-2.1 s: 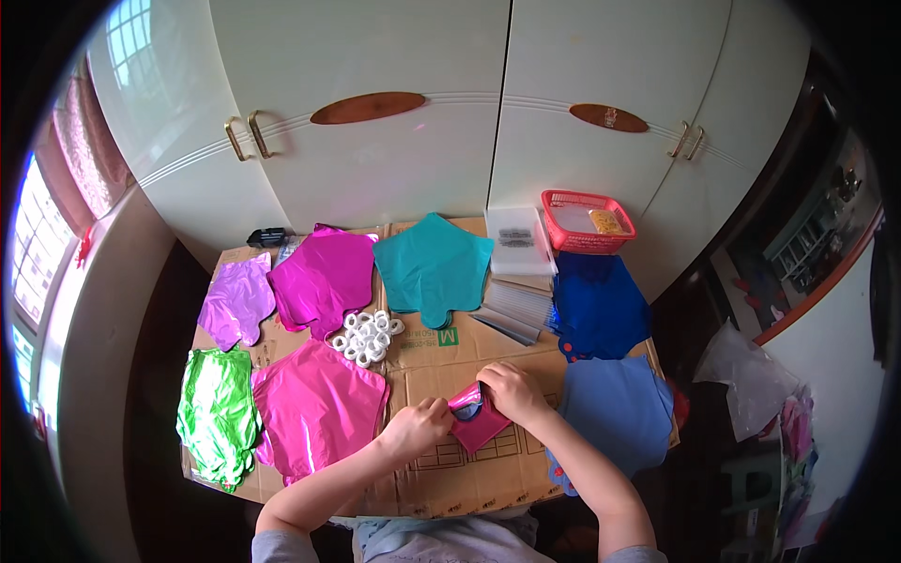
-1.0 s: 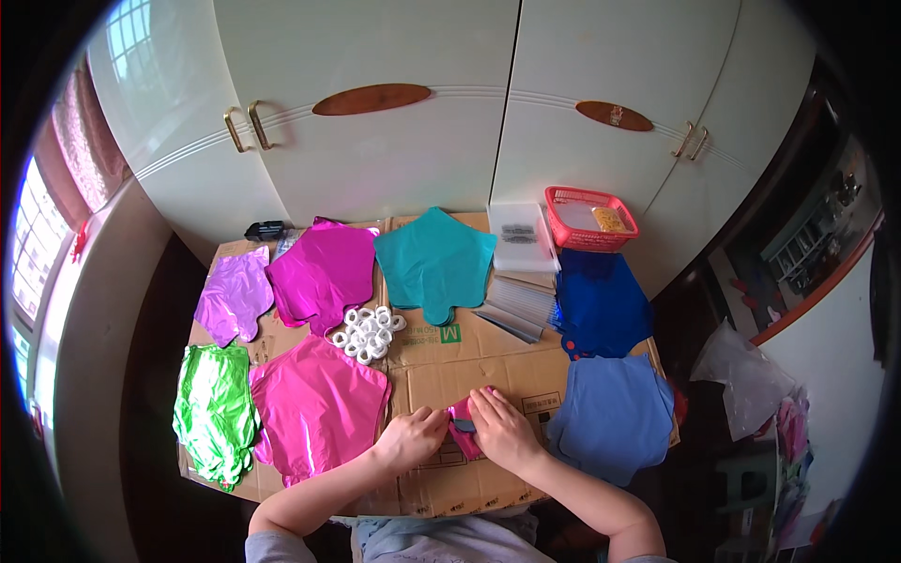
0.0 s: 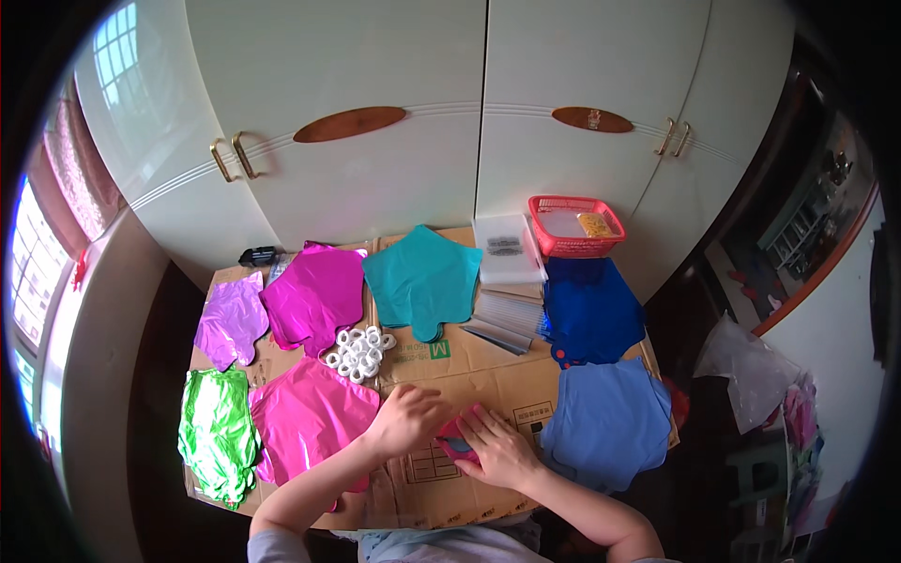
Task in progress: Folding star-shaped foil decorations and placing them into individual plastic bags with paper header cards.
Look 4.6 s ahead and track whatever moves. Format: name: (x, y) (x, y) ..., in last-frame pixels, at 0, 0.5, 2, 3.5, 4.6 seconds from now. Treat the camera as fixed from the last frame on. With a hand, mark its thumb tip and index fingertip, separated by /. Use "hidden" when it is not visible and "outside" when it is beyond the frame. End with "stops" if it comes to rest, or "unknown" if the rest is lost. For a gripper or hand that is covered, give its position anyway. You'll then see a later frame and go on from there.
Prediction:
folded pink foil star balloon: (458, 441) (467, 499) (448, 409) (430, 449) (432, 459)
brown paper header card with blue barcode strip: hidden (494, 344) (450, 392) (433, 401) (433, 401)
left hand: (441, 424)/(452, 404) (489, 367)/(494, 361) (435, 471)/(435, 439) (400, 422)/(412, 414) (408, 428)/(422, 421)
right hand: (457, 462)/(462, 420) (476, 526)/(472, 483) (449, 412)/(453, 406) (441, 476)/(436, 436) (448, 452)/(432, 448)

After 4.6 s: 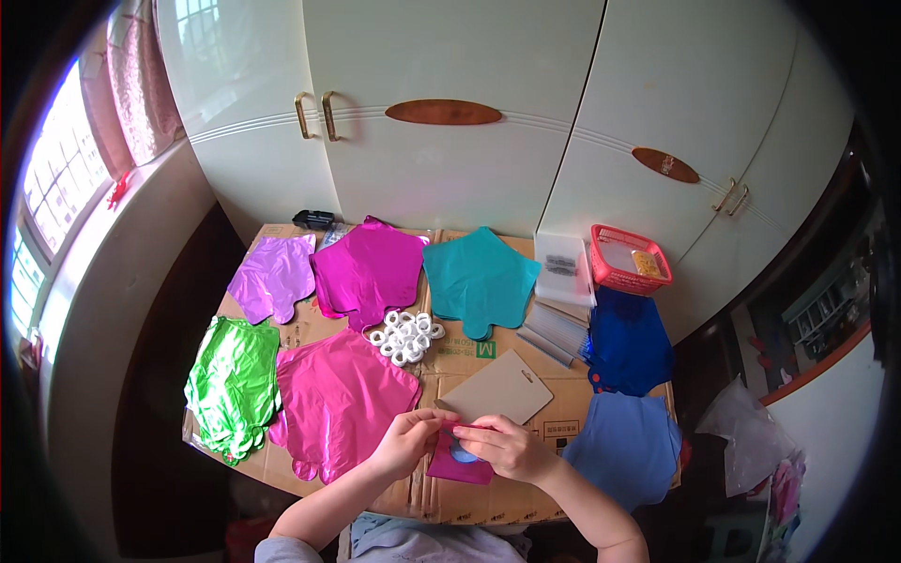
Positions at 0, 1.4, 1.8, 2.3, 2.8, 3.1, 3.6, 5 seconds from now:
folded pink foil star balloon: (460, 455) (464, 446) (474, 432) (506, 390) (483, 407) (485, 406) (479, 414) (476, 432)
brown paper header card with blue barcode strip: (498, 394) (498, 394) (498, 394) (498, 394) (500, 398) (500, 396) (506, 394) (471, 424)
left hand: (442, 420)/(457, 415) (444, 422)/(450, 417) (449, 414)/(453, 409) (440, 410)/(440, 401) (460, 454)/(463, 417) (469, 470)/(473, 426) (472, 480)/(486, 438) (491, 505)/(493, 458)
right hand: (478, 450)/(464, 443) (484, 429)/(486, 415) (507, 406)/(510, 380) (519, 405)/(509, 395) (496, 434)/(483, 429) (506, 427)/(484, 427) (479, 410)/(471, 381) (430, 349)/(428, 343)

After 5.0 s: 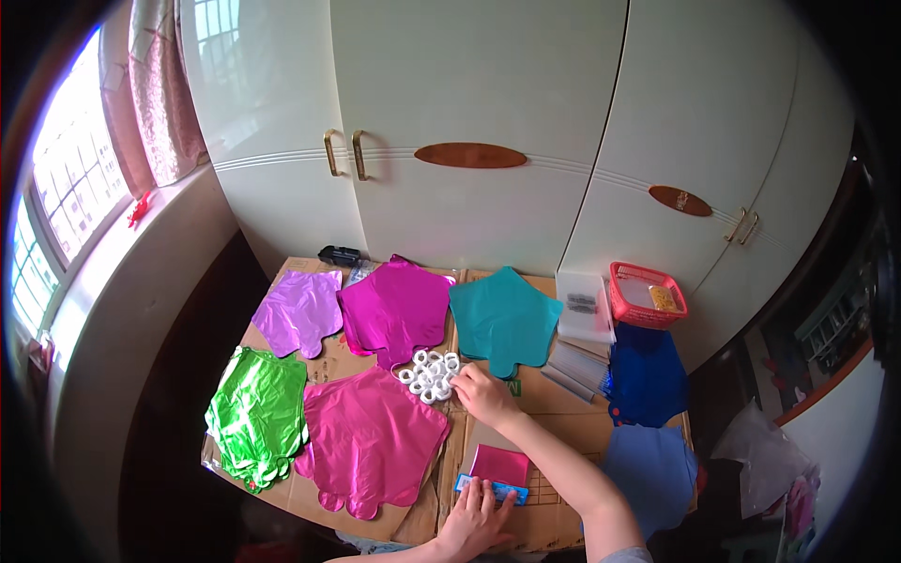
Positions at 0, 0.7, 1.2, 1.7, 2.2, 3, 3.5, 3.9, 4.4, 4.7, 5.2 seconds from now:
brown paper header card with blue barcode strip: (500, 459) (501, 451) (504, 453) (505, 453) (506, 452) (507, 452) (511, 453) (518, 453) (525, 451) (521, 452) (517, 453)
small white ribbon roll: (453, 379) (506, 432) hidden hidden hidden hidden hidden hidden hidden hidden hidden
left hand: (513, 535)/(516, 490) (512, 537)/(514, 493) (510, 537)/(512, 494) (493, 522)/(510, 492) (496, 523)/(509, 497) (500, 523)/(509, 496) (482, 516)/(504, 493) (480, 510)/(499, 492) (483, 503)/(494, 488) (485, 506)/(499, 489) (493, 513)/(508, 487)
right hand: (456, 386)/(454, 381) (517, 446)/(521, 434) (502, 459)/(496, 452) (500, 456)/(504, 454) (496, 456)/(506, 453) (494, 457)/(497, 447) (470, 439)/(463, 406) unknown

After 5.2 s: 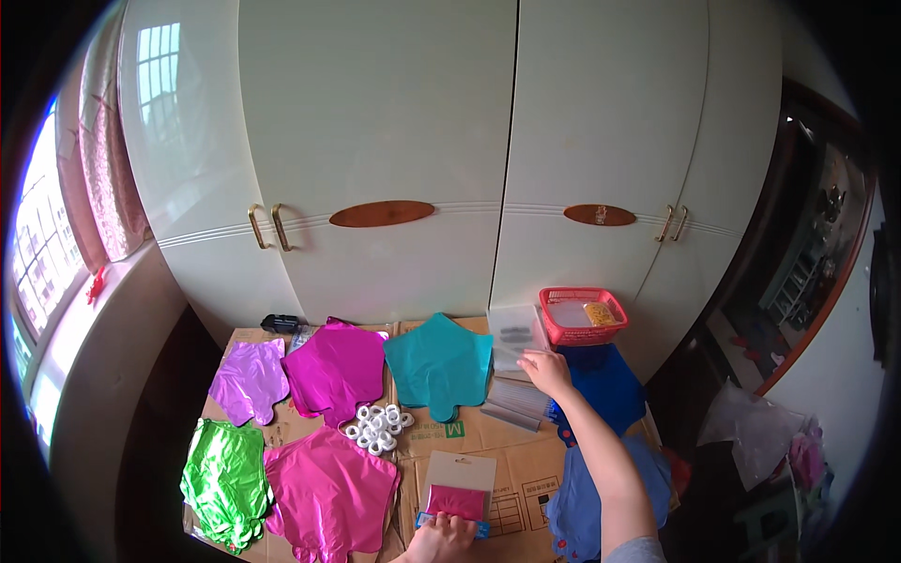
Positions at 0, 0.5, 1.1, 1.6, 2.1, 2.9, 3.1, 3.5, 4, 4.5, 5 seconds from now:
folded pink foil star balloon: (456, 502) (455, 500) (451, 501) (434, 490) (448, 508) (461, 520) (460, 517) (462, 514) (464, 508) (464, 502) (462, 496)
brown paper header card with blue barcode strip: (458, 490) (457, 489) (453, 490) (446, 476) (456, 497) (466, 508) (464, 506) (462, 503) (464, 498) (469, 490) (471, 485)
clear plastic bag: (515, 341) (519, 347) (515, 361) (532, 422) (518, 425) (514, 453) (508, 453) (494, 464) (485, 468) (480, 469) (477, 470)
left hand: (464, 547)/(474, 521) (459, 533)/(462, 526) (452, 535)/(460, 526) (428, 522)/(428, 516) (438, 542)/(445, 536) (444, 554)/(454, 546) (446, 550)/(455, 544) (451, 548)/(459, 541) (456, 541)/(461, 534) (459, 535)/(466, 527) (462, 528)/(465, 523)
right hand: (520, 363)/(523, 358) (520, 386)/(523, 376) (524, 384)/(525, 373) (504, 481)/(520, 445) (512, 474)/(511, 464) (487, 479)/(485, 477) (485, 485)/(487, 485) (477, 492)/(477, 492) (466, 484)/(469, 483) (466, 486)/(471, 487) (482, 492)/(484, 490)

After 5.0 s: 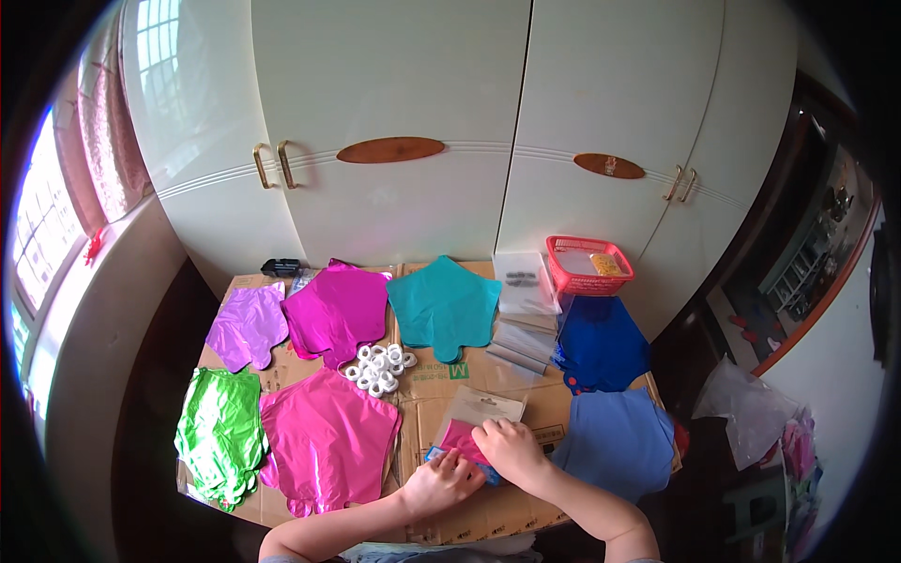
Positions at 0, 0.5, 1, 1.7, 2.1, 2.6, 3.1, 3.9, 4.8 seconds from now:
folded pink foil star balloon: (466, 443) (482, 434) (477, 419) (471, 423) (468, 420) (462, 415) (457, 421) (456, 410) (436, 477)
brown paper header card with blue barcode strip: (476, 431) (487, 426) (481, 404) (472, 405) (470, 402) (463, 395) (456, 401) (458, 391) (456, 466)
clear plastic bag: (483, 415) (490, 416) (484, 393) (473, 395) (470, 391) (463, 392) (456, 399) (458, 392) (456, 466)
left hand: (466, 478)/(469, 472) (463, 470)/(473, 460) (465, 465)/(475, 449) (432, 445)/(436, 444) (431, 444)/(434, 449) (427, 442)/(429, 449) (440, 452)/(433, 430) (433, 452)/(432, 440) (405, 490)/(415, 481)
right hand: (487, 440)/(489, 438) (523, 433)/(492, 423) (491, 452)/(480, 438) (493, 451)/(490, 437) (489, 445)/(491, 434) (487, 444)/(490, 438) (495, 439)/(491, 437) (478, 448)/(478, 443) (507, 445)/(500, 439)

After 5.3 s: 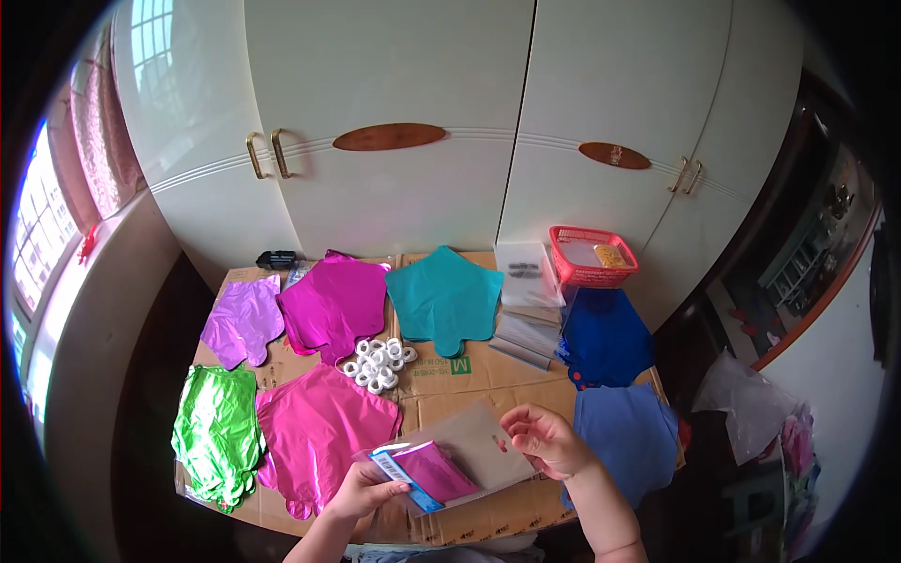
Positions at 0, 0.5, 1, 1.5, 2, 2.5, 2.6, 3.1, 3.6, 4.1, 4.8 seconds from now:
folded pink foil star balloon: (435, 472) (454, 453) (468, 433) (466, 436) (474, 426) stops
brown paper header card with blue barcode strip: (453, 457) (464, 440) (471, 426) (470, 428) (477, 417) stops
clear plastic bag: (453, 457) (464, 440) (471, 428) (470, 429) (477, 419) stops
thin clear plastic straw: hidden hidden hidden hidden (529, 319) (517, 356) (470, 422) (443, 465) (430, 455) (442, 419) (447, 407)
left hand: (404, 484)/(411, 476) (422, 476)/(423, 476) (449, 498)/(453, 472) (456, 504)/(456, 473) (473, 502)/(469, 466) (453, 469)/(455, 438) (447, 452)/(450, 424) (402, 511)/(420, 484) (419, 496)/(428, 477) (434, 464)/(432, 452) (437, 456)/(433, 449)
right hand: (514, 440)/(507, 428) (508, 413)/(505, 409) (476, 415)/(466, 404) (470, 419)/(457, 411) (541, 338)/(541, 337) (514, 373)/(513, 370) (483, 422)/(482, 416) (470, 459)/(470, 445) (468, 460)/(469, 446) (468, 461)/(471, 448) (480, 451)/(471, 443)

